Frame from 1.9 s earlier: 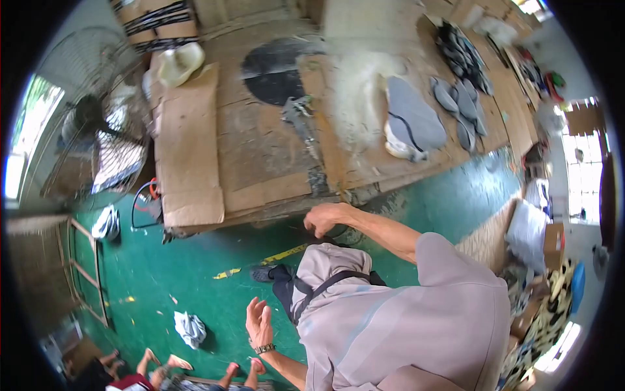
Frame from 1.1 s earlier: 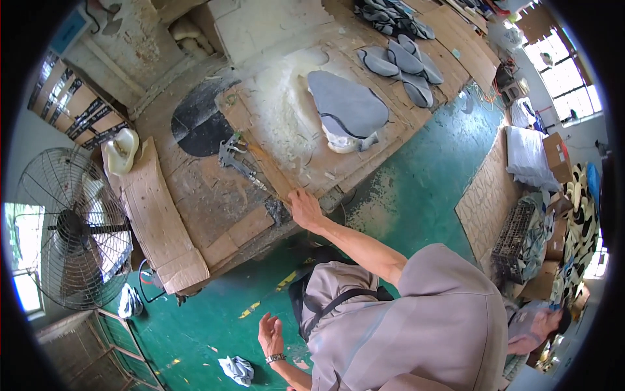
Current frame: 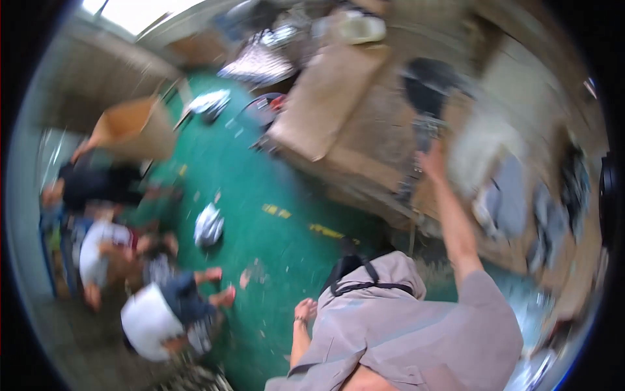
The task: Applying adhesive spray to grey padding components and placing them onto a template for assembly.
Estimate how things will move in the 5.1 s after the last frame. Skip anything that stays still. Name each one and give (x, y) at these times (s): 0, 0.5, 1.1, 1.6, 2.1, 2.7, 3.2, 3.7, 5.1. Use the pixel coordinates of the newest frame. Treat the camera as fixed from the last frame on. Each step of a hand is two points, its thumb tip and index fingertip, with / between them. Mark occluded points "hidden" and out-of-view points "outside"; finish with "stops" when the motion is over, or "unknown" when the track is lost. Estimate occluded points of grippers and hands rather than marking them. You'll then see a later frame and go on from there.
metal spray gun with green collar: (426, 131) (444, 123) (484, 251) (517, 329) (534, 313) (526, 371) (517, 379) outside (520, 379)
grey pad with black trim: (508, 195) (508, 195) (508, 195) (508, 195) (508, 195) (508, 195) (508, 195) (508, 195) (524, 211)
left hand: (311, 299)/(310, 297) (338, 315)/(336, 314) (333, 269)/(332, 266) (347, 279)/(346, 276) (365, 297)/(363, 295) (374, 286)/(376, 282) (370, 281)/(369, 278) (368, 276)/(367, 274) (500, 197)/(500, 188)
right hand: (418, 152)/(429, 141) (440, 138)/(445, 136) (472, 271)/(477, 264) (506, 339)/(505, 332) (531, 321)/(534, 308) (517, 373)/(536, 357) (505, 382)/(527, 366) outside/(506, 380) (512, 385)/(522, 368)

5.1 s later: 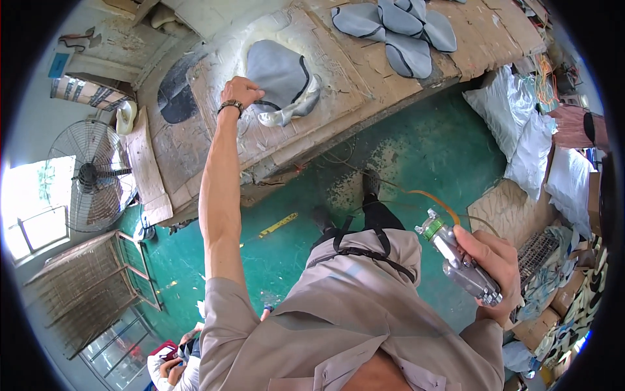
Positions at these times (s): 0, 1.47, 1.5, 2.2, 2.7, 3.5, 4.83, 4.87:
metal spray gun with green collar: (459, 258) (465, 202) (467, 201) (475, 193) (484, 186) (453, 199) (232, 321) (231, 322)
grey pad with black trim: (276, 73) (376, 15) (378, 15) (397, 51) (386, 54) (385, 63) stops
left hand: (261, 93)/(256, 87) (333, 1)/outside (339, 3)/outside (372, 61)/(370, 52) (368, 75)/(362, 63) (305, 238)/(305, 235) (290, 240)/(292, 235) (290, 239)/(292, 234)
right hand: (458, 273)/(457, 226) (457, 221)/(474, 175) (458, 220)/(475, 175) (468, 213)/(483, 170) (474, 200)/(486, 160) (462, 243)/(451, 142) (252, 329)/(204, 290) (251, 330)/(204, 293)

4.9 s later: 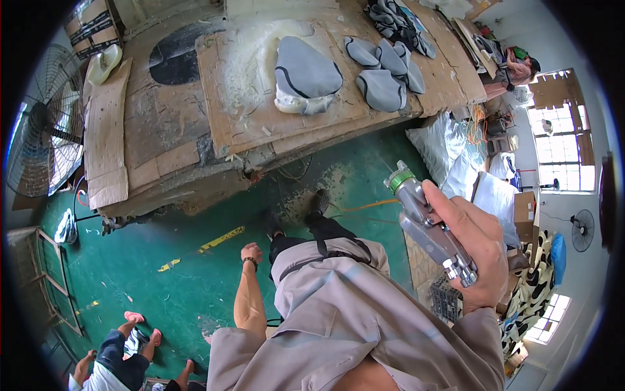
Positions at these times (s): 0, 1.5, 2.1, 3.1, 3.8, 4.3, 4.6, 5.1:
metal spray gun with green collar: (430, 225) (476, 194) (490, 155) (487, 131) (491, 151) (493, 151) (484, 147) (440, 124)
grey pad with black trim: (308, 67) (299, 70) (293, 73) (293, 73) (293, 73) (299, 69) (302, 67) (235, 15)
left hand: (254, 247)/(255, 242) (287, 74)/(281, 68) (260, 98)/(255, 87) (274, 159)/(270, 153) (283, 93)/(282, 80) (291, 79)/(289, 73) (293, 77)/(290, 73) (207, 2)/outside
right hand: (434, 237)/(433, 176) (474, 211)/(474, 171) (488, 168)/(487, 137) (491, 143)/(481, 112) (489, 161)/(484, 130) (491, 162)/(488, 135) (487, 160)/(478, 129) (439, 138)/(430, 102)

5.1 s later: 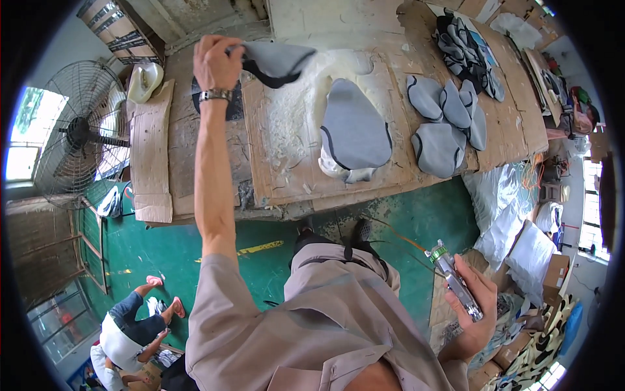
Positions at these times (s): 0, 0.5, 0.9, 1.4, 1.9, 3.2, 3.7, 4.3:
metal spray gun with green collar: (455, 283) (441, 278) (472, 303) (488, 315) (434, 350) outside outside (477, 336)
grey pad with black trim: (276, 62) (245, 87) stops
grey pad with black trim: (354, 125) (354, 125) (354, 125) (354, 125) (354, 125) (354, 125) (354, 125) (370, 135)
left hand: (238, 50)/(238, 44) (217, 117)/(205, 107) (250, 210)/(243, 203) (286, 277)/(280, 271) (280, 273)/(279, 268) (276, 275)/(276, 271) (282, 266)/(281, 262) (328, 142)/(325, 126)
right hand: (447, 296)/(459, 256) (434, 293)/(445, 249) (471, 311)/(485, 278) (480, 325)/(495, 295) (428, 356)/(450, 329) outside/(343, 388) (393, 390)/(400, 382) (471, 340)/(485, 316)

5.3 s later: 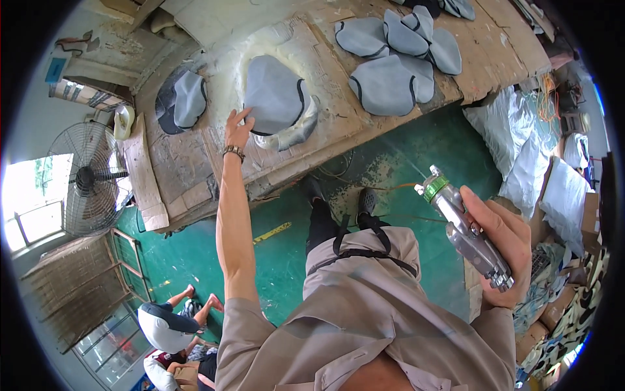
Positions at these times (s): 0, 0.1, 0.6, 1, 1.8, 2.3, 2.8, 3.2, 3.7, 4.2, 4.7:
metal spray gun with green collar: (465, 230) (454, 224) (422, 254) (426, 267) (459, 265) (368, 253) (280, 226) (305, 232) (405, 289) (348, 313) (259, 328)
grey pad with black trim: (272, 95) (263, 98) (263, 98) (263, 98) (276, 95) (245, 109) (165, 108) (172, 111) stops
left hand: (251, 117)/(244, 106) (235, 122)/(225, 110) (246, 192)/(239, 185) (239, 169)/(231, 162) (254, 112)/(249, 106) (215, 111)/(212, 105) (150, 130)/(143, 123) (182, 158)/(170, 153) (276, 251)/(270, 246) (275, 242)/(273, 237) (269, 260)/(270, 255)
right hand: (458, 242)/(468, 186) (449, 246)/(454, 188) (428, 267)/(412, 211) (427, 267)/(416, 218) (461, 278)/(456, 230) (363, 278)/(369, 213) (279, 250)/(283, 192) (300, 258)/(308, 193) (409, 293)/(406, 248) (354, 320)/(340, 285) (269, 334)/(241, 304)

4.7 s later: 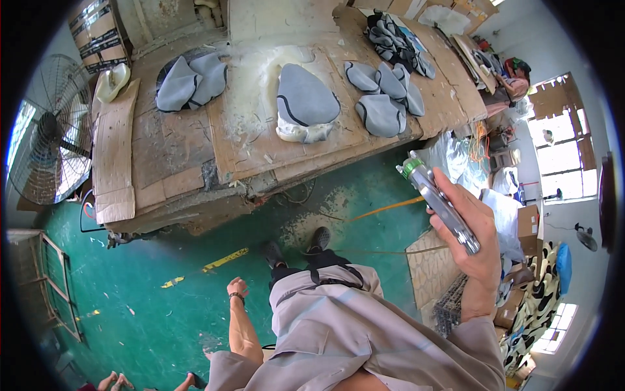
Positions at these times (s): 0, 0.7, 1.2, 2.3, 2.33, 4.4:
metal spray gun with green collar: (439, 203) (405, 209) (383, 223) (459, 233) (465, 230) (462, 145)
left hand: (241, 278)/(240, 274) (247, 275)/(246, 270) (243, 274)/(242, 270) (250, 215)/(246, 210) (250, 198)/(247, 192) (278, 263)/(271, 264)
right hand: (436, 220)/(436, 172) (407, 225)/(394, 167) (391, 235)/(365, 176) (459, 251)/(460, 210) (464, 247)/(466, 206) (469, 160)/(457, 127)

